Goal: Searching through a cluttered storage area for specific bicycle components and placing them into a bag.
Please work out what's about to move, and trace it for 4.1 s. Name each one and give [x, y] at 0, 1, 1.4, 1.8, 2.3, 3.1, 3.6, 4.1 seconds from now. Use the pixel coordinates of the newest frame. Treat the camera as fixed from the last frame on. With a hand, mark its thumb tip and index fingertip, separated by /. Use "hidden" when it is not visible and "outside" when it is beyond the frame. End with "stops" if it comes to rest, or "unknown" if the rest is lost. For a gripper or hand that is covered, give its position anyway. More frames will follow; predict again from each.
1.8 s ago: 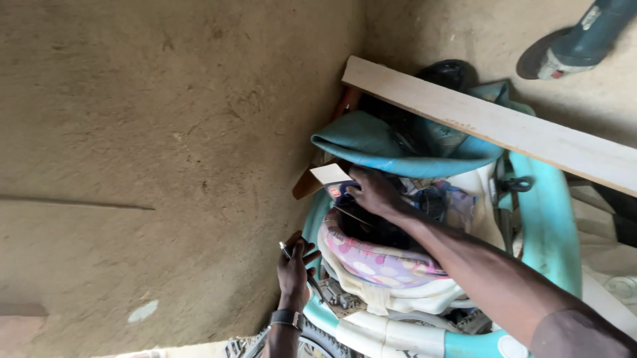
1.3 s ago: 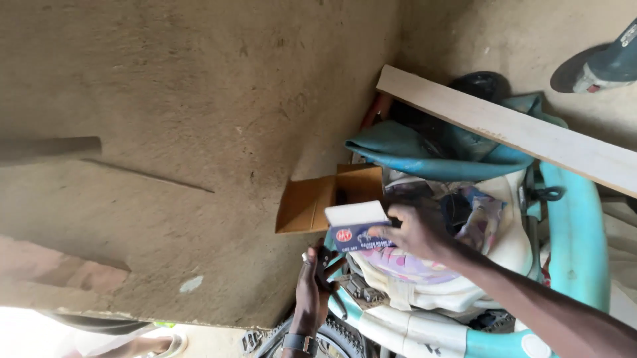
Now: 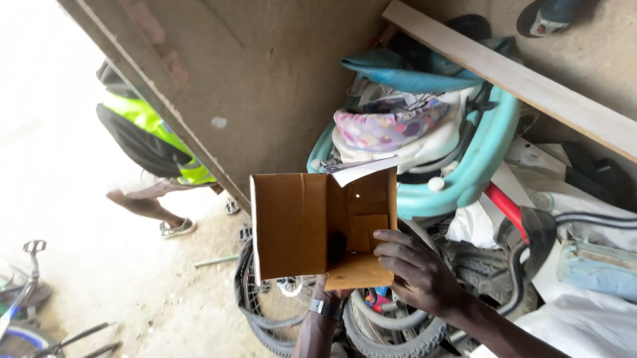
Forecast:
blue cardboard brake set box: [343, 229] outside [246, 321] [212, 317] [228, 291] [193, 254] [207, 254] [242, 231]
black brake lever: hidden hidden hidden [120, 326] [208, 272] [205, 247] [228, 236] [246, 227]
left hand: [325, 265]/[343, 247] outside outside/[217, 351] [105, 303]/[134, 291] [211, 275]/[220, 264] [207, 254]/[212, 245] [217, 251]/[221, 236] [222, 240]/[221, 241]
right hand: [388, 270]/[379, 265] outside [249, 330]/[257, 308] [231, 315]/[255, 301] [258, 279]/[262, 277] [210, 255]/[218, 252] [228, 254]/[238, 248] [248, 252]/[268, 254]

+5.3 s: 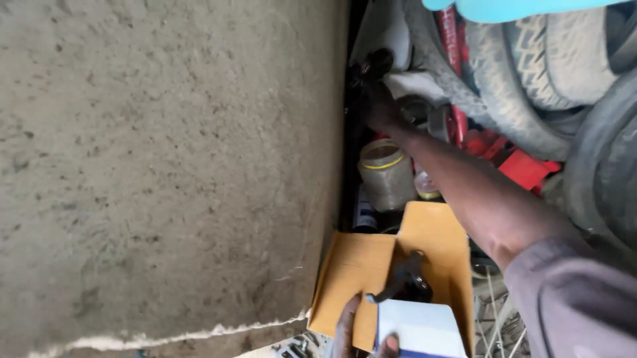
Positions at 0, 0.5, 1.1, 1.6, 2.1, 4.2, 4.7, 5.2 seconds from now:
blue cardboard brake set box: hidden hidden [398, 273] [466, 335] outside hidden hidden outside
black brake lever: hidden hidden [402, 255] [498, 319] [490, 344] hidden hidden hidden
black and red brake lever with shifter: [358, 89] [352, 85] [400, 102] [556, 295] [557, 340] hidden hidden outside
right hand: [353, 88]/[354, 75] [348, 76]/[354, 72] [391, 135]/[385, 109] [565, 352]/[550, 311] outside/[560, 353] unknown

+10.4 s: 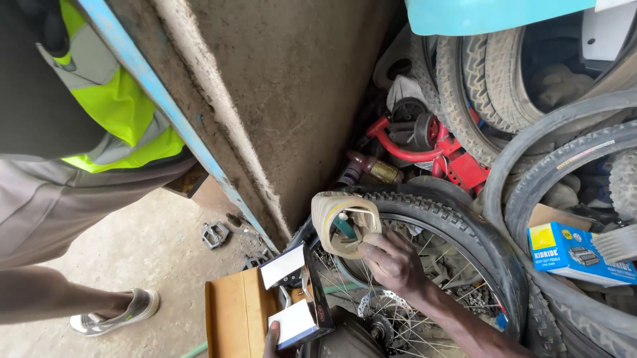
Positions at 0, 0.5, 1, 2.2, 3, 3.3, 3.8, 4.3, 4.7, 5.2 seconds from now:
blue cardboard brake set box: [274, 303] [247, 328] [257, 274] outside outside outside outside outside outside outside
black and red brake lever with shifter: [292, 288] [271, 300] [292, 251] outside outside outside hidden hidden hidden hidden
clear plastic jar with yellow ring: [344, 224] [346, 264] [384, 281] outside outside stops
left hand: [272, 320]/[286, 319] [251, 343]/[259, 356] outside/[239, 318] outside outside outside outside outside outside outside
right hand: [366, 245]/[362, 249] [363, 287]/[363, 290] [400, 349]/[406, 344] outside outside outside outside outside outside outside

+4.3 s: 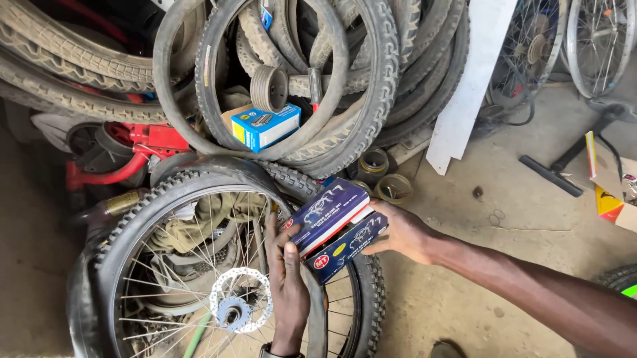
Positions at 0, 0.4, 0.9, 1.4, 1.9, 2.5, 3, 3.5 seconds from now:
blue cardboard brake set box: [333, 229] [328, 229] [322, 230] [322, 229] [316, 219] [311, 238] [314, 246] [356, 234]
left hand: [289, 247]/[300, 228] [292, 246]/[277, 228] [294, 250]/[286, 237] [308, 255]/[285, 229] [318, 260]/[299, 237] [291, 261]/[253, 236] [276, 251]/[296, 241] [314, 232]/[341, 224]
right hand: [373, 201]/[357, 205] [371, 203]/[369, 198] [364, 207]/[349, 203] [354, 216]/[351, 199] [349, 202]/[344, 179] [335, 206]/[324, 191] [338, 216]/[329, 202] [383, 237]/[392, 183]

